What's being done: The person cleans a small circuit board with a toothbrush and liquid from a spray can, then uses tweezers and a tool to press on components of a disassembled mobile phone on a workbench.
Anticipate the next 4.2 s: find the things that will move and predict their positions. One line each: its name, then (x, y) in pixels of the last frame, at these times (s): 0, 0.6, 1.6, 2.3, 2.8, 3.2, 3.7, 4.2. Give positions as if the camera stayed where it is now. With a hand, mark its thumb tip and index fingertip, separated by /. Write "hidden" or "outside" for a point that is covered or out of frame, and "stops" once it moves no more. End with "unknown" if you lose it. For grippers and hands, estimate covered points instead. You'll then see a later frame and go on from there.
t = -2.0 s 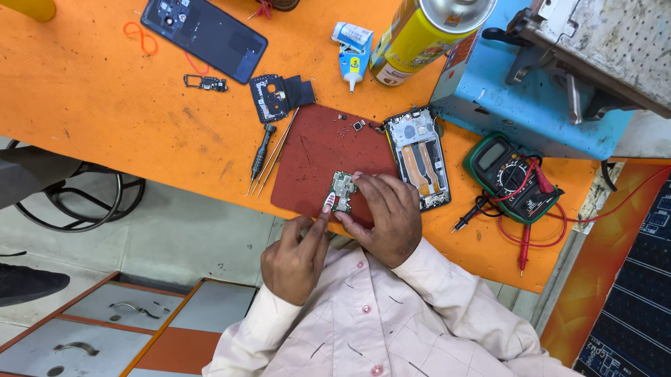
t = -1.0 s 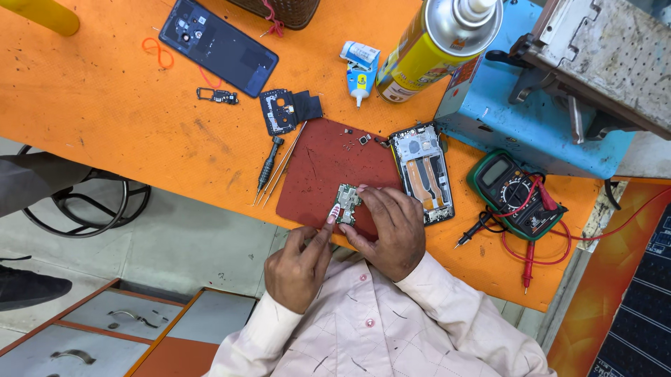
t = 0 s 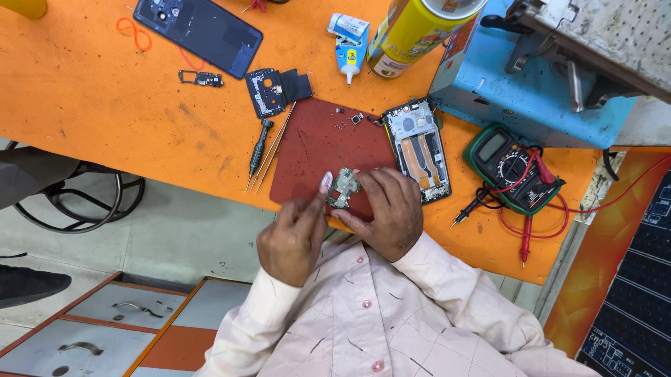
pink and white toothbrush: (326, 183) (326, 193) (327, 201) (327, 202) (337, 186) (336, 187) (315, 205) (324, 193)
left hand: (322, 212)/(324, 188) (321, 218)/(321, 194) (320, 225)/(323, 205) (320, 226)/(323, 204) (327, 216)/(331, 191) (325, 216)/(330, 190) (302, 232)/(313, 206) (308, 219)/(322, 194)

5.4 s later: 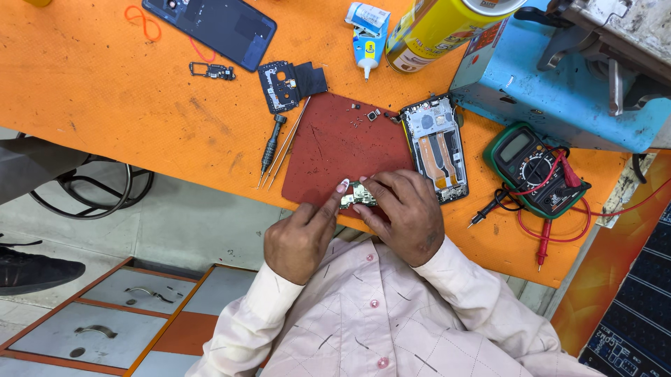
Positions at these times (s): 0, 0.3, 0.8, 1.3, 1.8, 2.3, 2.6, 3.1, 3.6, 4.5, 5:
pink and white toothbrush: (343, 186) (342, 184) (341, 199) (344, 187) (328, 191) (338, 187) (340, 180) (340, 191) (332, 195) (342, 208) (334, 213)
small green circuit board: (358, 195) (359, 194) (357, 193) (360, 196) (356, 192) (355, 191) (357, 192) (353, 194) (354, 202) stops
left hand: (336, 215)/(342, 188) (330, 216)/(338, 189) (327, 227)/(339, 201) (333, 216)/(341, 191) (323, 219)/(322, 193) (334, 214)/(335, 191) (337, 211)/(337, 187) (337, 218)/(339, 195) (330, 224)/(329, 198) (336, 231)/(342, 210) (328, 241)/(333, 217)
right hand: (358, 208)/(365, 180) (359, 207)/(367, 179) (359, 207)/(367, 179) (357, 208)/(366, 181) (361, 217)/(366, 181) (356, 215)/(366, 178) (357, 216)/(367, 179) (356, 218)/(365, 183) (362, 234)/(365, 187) (360, 232)/(361, 208) (370, 224)/(362, 206)

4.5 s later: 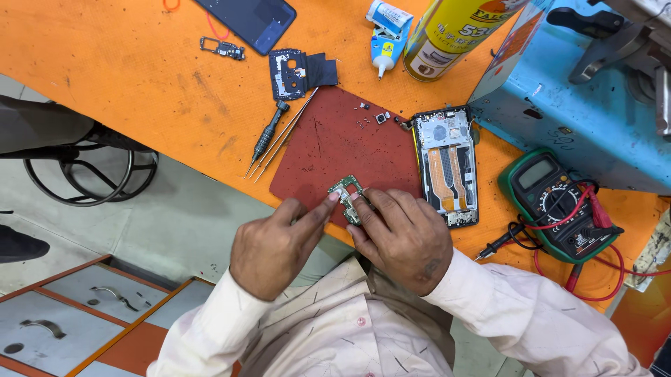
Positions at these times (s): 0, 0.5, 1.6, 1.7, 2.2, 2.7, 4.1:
pink and white toothbrush: (335, 195) (325, 197) (345, 177) (336, 191) (334, 190) (333, 179) (350, 198)
left hand: (325, 222)/(335, 196) (313, 230)/(322, 200) (333, 208)/(344, 177) (321, 223)/(332, 193) (329, 228)/(332, 193) (328, 217)/(332, 180) (344, 232)/(350, 200)
right hand: (352, 227)/(357, 198) (365, 221)/(358, 196) (363, 224)/(356, 194) (364, 223)/(358, 194) (359, 237)/(360, 191) (355, 234)/(360, 190) (357, 224)/(377, 190)

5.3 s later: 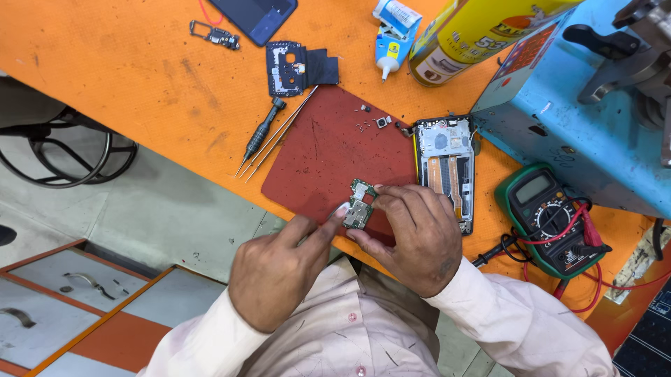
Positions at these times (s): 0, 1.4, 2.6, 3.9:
pink and white toothbrush: (343, 210) (315, 146) (307, 162) (450, 51)
small green circuit board: (360, 204) (367, 202) (362, 188) (362, 188)
left hand: (329, 246)/(335, 217) (315, 163)/(318, 134) (306, 178)/(304, 148) outside
right hand: (354, 233)/(375, 200) (390, 202)/(392, 182) (360, 211)/(379, 167) (584, 51)/outside

